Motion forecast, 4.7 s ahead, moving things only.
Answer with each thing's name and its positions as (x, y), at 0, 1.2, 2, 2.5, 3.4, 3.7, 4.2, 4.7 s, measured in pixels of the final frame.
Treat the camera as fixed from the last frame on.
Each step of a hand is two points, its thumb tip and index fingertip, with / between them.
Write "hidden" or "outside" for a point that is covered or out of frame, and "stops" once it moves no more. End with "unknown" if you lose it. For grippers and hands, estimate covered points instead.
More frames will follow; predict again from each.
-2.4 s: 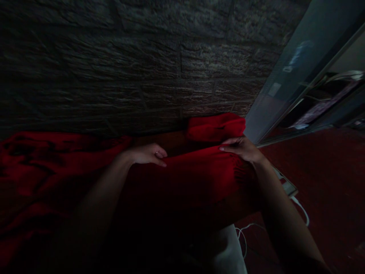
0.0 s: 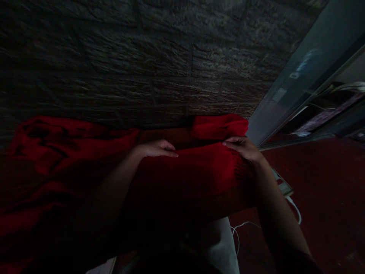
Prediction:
red fringed scarf: (171, 183) (158, 186) (158, 185) (160, 183) (167, 185) (167, 186) (180, 183) (180, 177)
left hand: (178, 157)/(173, 159) (166, 159)/(160, 161) (173, 155)/(171, 157) (176, 154)/(172, 159) (179, 154)/(174, 158) (180, 154)/(176, 157) (230, 147)/(221, 149) (230, 145)/(225, 145)
right hand: (224, 144)/(222, 144) (225, 145)/(222, 144) (224, 145)/(222, 145) (223, 144)/(222, 145) (222, 143)/(223, 146) (236, 145)/(236, 144) (232, 181)/(233, 177) (239, 176)/(246, 171)

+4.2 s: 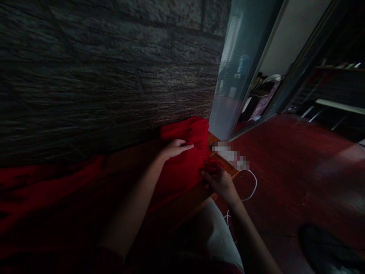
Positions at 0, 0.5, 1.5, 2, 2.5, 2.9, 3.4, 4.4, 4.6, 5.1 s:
left hand: (194, 146)/(189, 149) (192, 144)/(190, 145) (192, 151)/(191, 151) (187, 152)/(191, 149) (191, 143)/(190, 149) (189, 142)/(188, 149) (194, 149)/(192, 150) (189, 148)/(191, 148) (191, 145)/(190, 148) (190, 152)/(189, 150)
right hand: (202, 172)/(204, 169) (204, 165)/(212, 160) (201, 167)/(206, 161) (204, 165)/(205, 160) (206, 165)/(205, 164) (207, 165)/(208, 163) (203, 164)/(204, 160) (203, 168)/(208, 165) stops

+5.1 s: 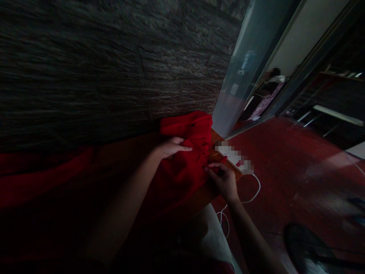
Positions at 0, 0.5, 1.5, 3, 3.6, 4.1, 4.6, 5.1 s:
red fringed scarf: (159, 193) (159, 193) (160, 191) (160, 192) (161, 190) (159, 188) (162, 202) (179, 203)
left hand: (194, 150)/(192, 148) (195, 146)/(194, 147) (195, 147)/(196, 146) (195, 146)/(196, 145) (197, 138)/(196, 136) (193, 139)/(193, 134) (204, 150)/(205, 144) (224, 156)/(223, 155)

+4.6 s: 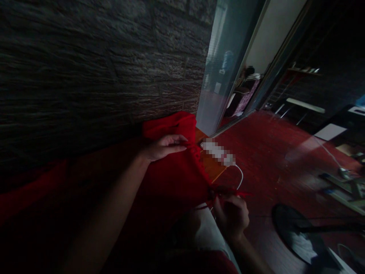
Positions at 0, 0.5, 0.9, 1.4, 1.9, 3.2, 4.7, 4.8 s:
red fringed scarf: (148, 205) (165, 203) (164, 205) (163, 211) (163, 215) (168, 200) stops
left hand: (186, 150)/(187, 143) (206, 153)/(206, 152) (205, 161)/(205, 157) (212, 174)/(217, 167) (205, 185)/(211, 181) (206, 163)/(205, 158) (204, 162)/(210, 152) (204, 162)/(210, 152)
right hand: (210, 195)/(213, 193) (218, 191)/(218, 178) (221, 217)/(219, 208) (216, 190)/(213, 190) (217, 191)/(215, 190) (217, 189)/(219, 187) (216, 180)/(215, 173) (215, 180)/(216, 174)

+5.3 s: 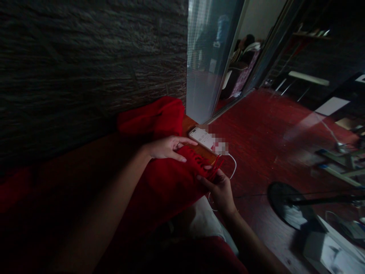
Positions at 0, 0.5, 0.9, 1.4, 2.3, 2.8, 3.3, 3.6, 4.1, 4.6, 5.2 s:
red fringed scarf: (148, 202) (148, 201) (148, 203) (149, 203) (146, 199) (147, 197) (103, 257) (84, 261) (90, 250) (91, 245) (98, 239)
left hand: (187, 161)/(198, 145) (190, 163)/(199, 149) (191, 164)/(201, 148) (193, 161)/(200, 149) (189, 149)/(195, 135) (185, 149)/(189, 137) (171, 166)/(172, 150) (134, 189)/(138, 179) (113, 189)/(113, 192) (112, 186)/(112, 193) (134, 174)/(137, 172)
right hand: (199, 177)/(204, 167) (199, 172)/(202, 164) (199, 173)/(205, 165) (200, 172)/(205, 165) (213, 160)/(224, 146) (184, 134)/(179, 136) (176, 153)/(182, 155) (178, 150)/(182, 150) (179, 146)/(183, 147) stops

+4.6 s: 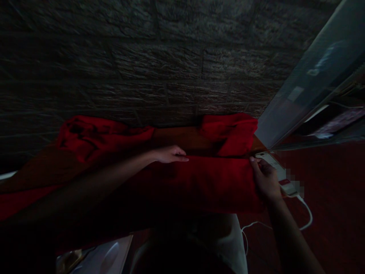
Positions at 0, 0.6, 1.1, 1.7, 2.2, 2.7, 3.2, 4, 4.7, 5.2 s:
red fringed scarf: (165, 190) (169, 190) (180, 186) (181, 186) (184, 185) (186, 185) (183, 185) (158, 192) (165, 189) (184, 181)
left hand: (189, 161)/(184, 166) (207, 162)/(203, 161) (217, 162)/(208, 164) (216, 161)/(208, 164) (213, 157)/(205, 163) (197, 158)/(189, 163) unknown

